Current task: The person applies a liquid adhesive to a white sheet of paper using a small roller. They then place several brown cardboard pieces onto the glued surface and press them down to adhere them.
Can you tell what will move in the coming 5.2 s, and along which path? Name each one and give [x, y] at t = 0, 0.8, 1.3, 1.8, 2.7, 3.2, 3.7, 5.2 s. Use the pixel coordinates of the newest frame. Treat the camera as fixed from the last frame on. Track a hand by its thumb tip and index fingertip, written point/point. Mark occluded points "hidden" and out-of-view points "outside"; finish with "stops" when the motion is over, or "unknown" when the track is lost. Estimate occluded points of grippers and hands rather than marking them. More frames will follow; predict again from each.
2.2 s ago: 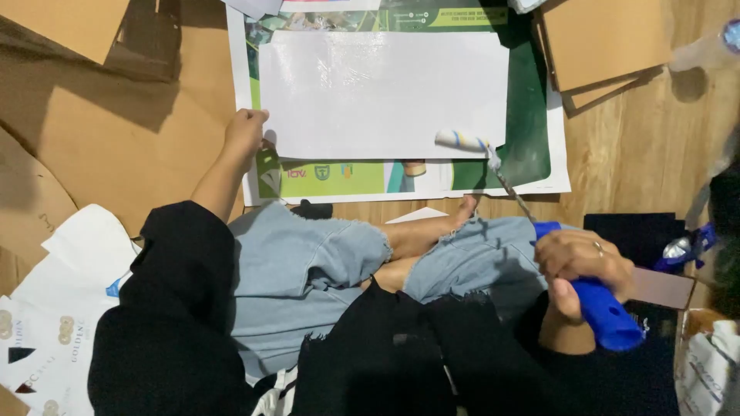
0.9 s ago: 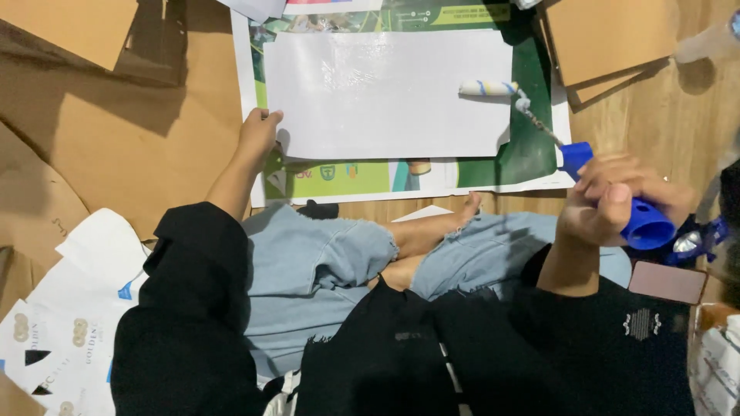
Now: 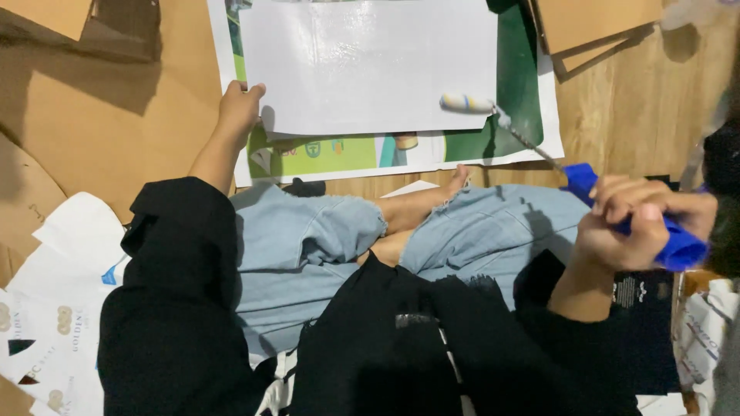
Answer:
small roller with blue handle: [575, 177] [571, 146] [550, 96] [536, 74] [613, 109] [662, 123] [560, 52] [653, 42]
left hand: [259, 85]/[247, 85] [262, 83]/[249, 83] [252, 88]/[243, 83] [245, 101]/[248, 87] [241, 103]/[242, 89] [243, 106]/[243, 93] [244, 108]/[243, 93] [252, 70]/[250, 71]
right hand: [641, 201]/[645, 210] [639, 150]/[638, 156] [585, 86]/[605, 78] [603, 12]/[612, 28] [695, 72]/[730, 62] outside/[736, 113] [636, 7]/[681, 10] [707, 73]/[690, 86]

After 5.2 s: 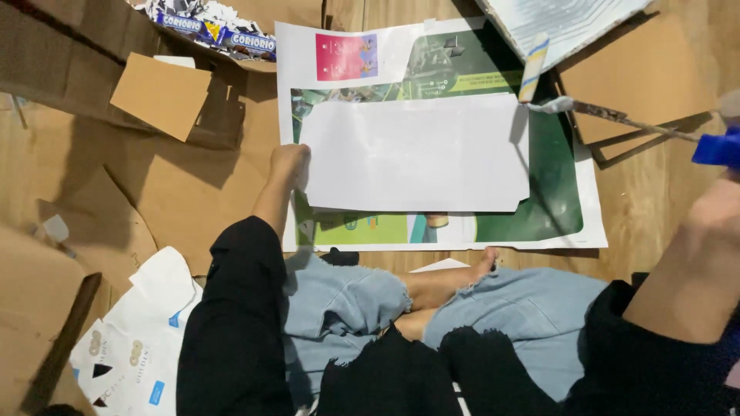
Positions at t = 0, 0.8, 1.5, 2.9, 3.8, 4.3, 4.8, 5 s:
small roller with blue handle: [682, 141] [673, 111] [662, 77] [629, 30] [577, 95] [590, 93] [656, 176] [618, 175]
white paper sheet with notched corners: [414, 154] [285, 2] [272, 55] stops
left hand: [302, 156]/[301, 156] [206, 6]/[199, 13] [332, 199]/[314, 178] [313, 194]/[319, 181] [314, 191]/[319, 183] [319, 193]/[321, 186] stops

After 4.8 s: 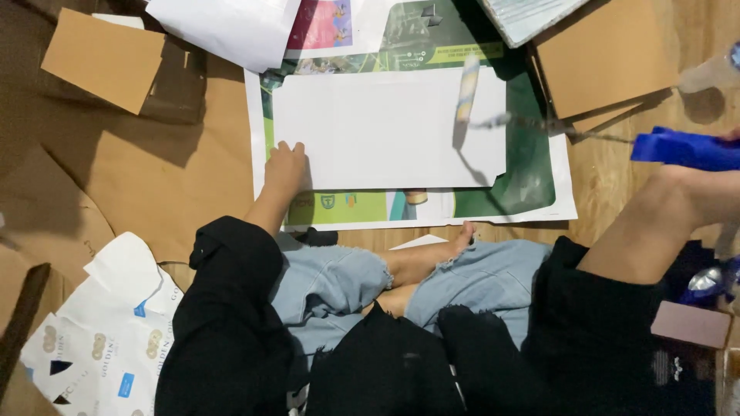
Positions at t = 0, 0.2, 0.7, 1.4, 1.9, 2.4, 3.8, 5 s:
small roller with blue handle: [636, 144] [604, 143] [450, 132] [450, 55] [483, 50] [633, 75] [668, 177] [675, 145]
left hand: [298, 170]/[298, 159] [298, 167]/[298, 157] [297, 168]/[295, 151] [296, 171]/[296, 148] stops
right hand: outside/[726, 144] [730, 101]/[700, 118] [493, 96]/[511, 101] [489, 1]/[506, 5] outside/[545, 2] [705, 37]/[695, 51] [739, 142]/[731, 159] outside/[739, 146]

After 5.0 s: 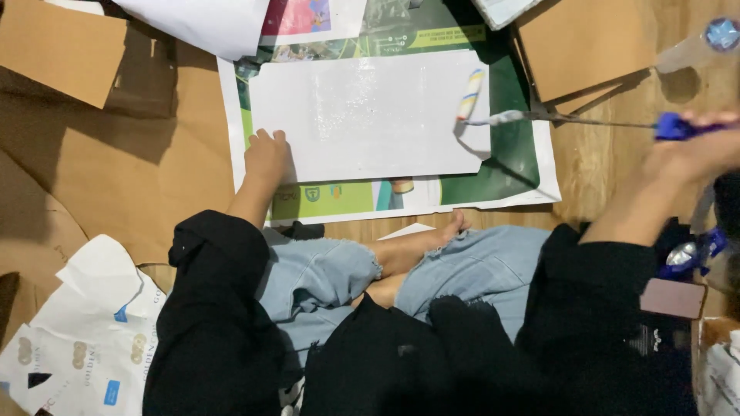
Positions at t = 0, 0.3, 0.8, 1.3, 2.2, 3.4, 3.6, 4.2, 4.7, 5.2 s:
small roller with blue handle: [653, 126] [663, 162] [500, 148] [578, 156] [425, 178] [305, 202] [315, 215] [285, 155] [297, 145] [326, 165]
white paper sheet with notched corners: [370, 117] [370, 117] [373, 120] [374, 124] [370, 124] [348, 139] [348, 139] [332, 137] [324, 129] [316, 131]
left hand: [281, 161]/[275, 136] [281, 166]/[275, 137] [260, 138]/[250, 135] [275, 137]/[259, 135] [260, 130]/[251, 135] [187, 111]/[200, 125] [190, 113]/[206, 125] [225, 118]/[245, 142] [230, 114]/[242, 134] [222, 114]/[244, 139]
right hand: [734, 110]/[713, 125] outside [557, 108]/[573, 112] [646, 120]/[633, 133] [483, 178]/[490, 159] [317, 226]/[327, 239] [317, 235]/[325, 245] [290, 172]/[301, 186] [310, 159]/[319, 174] [341, 180]/[347, 188]

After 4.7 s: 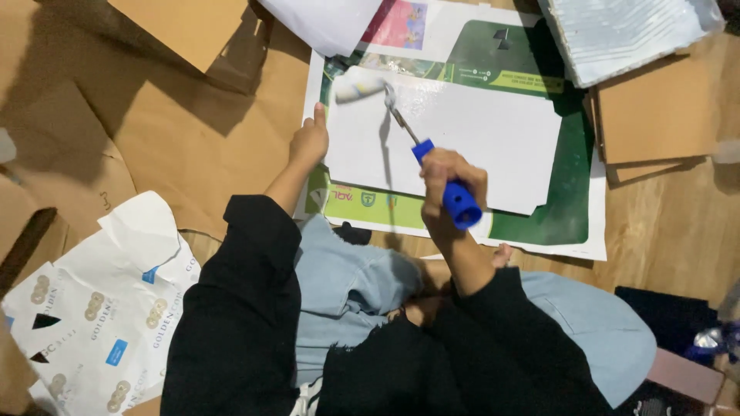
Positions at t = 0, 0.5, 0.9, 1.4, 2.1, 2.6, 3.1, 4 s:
small roller with blue handle: [421, 149] [442, 174] [450, 178] [551, 155] [433, 171] [506, 151] [657, 173] [690, 160]
left hand: [317, 104]/[314, 125] [314, 103]/[318, 131] [314, 105]/[320, 137] [316, 109]/[320, 139] [279, 95]/[290, 117] [312, 104]/[319, 137] [314, 102]/[324, 143] [329, 116]/[319, 140]
right hand: [429, 164]/[434, 180] [455, 190]/[456, 199] [455, 187]/[463, 199] [640, 160]/[673, 156] [472, 138]/[480, 149] [567, 112]/[546, 135] [731, 160]/[725, 164] outside

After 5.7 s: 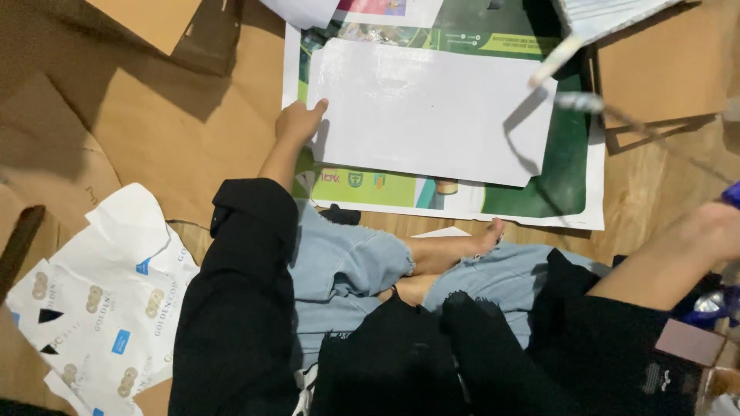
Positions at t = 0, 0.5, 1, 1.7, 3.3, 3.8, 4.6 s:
small roller with blue handle: [682, 156] [680, 109] [686, 102] [686, 102] [686, 102] [704, 105] outside
white paper sheet with notched corners: [430, 112] [429, 114] [428, 117] [431, 115] outside outside outside
left hand: [324, 101]/[305, 111] [317, 103]/[299, 111] [315, 107]/[300, 115] [313, 104]/[301, 114] outside [320, 105]/[300, 77] [321, 140]/[322, 112]
right hand: [729, 219]/[735, 207] [732, 144]/[706, 141] [592, 130]/[610, 139] [613, 128]/[606, 138] [651, 119]/[635, 140] [739, 138]/[724, 137] [642, 12]/outside

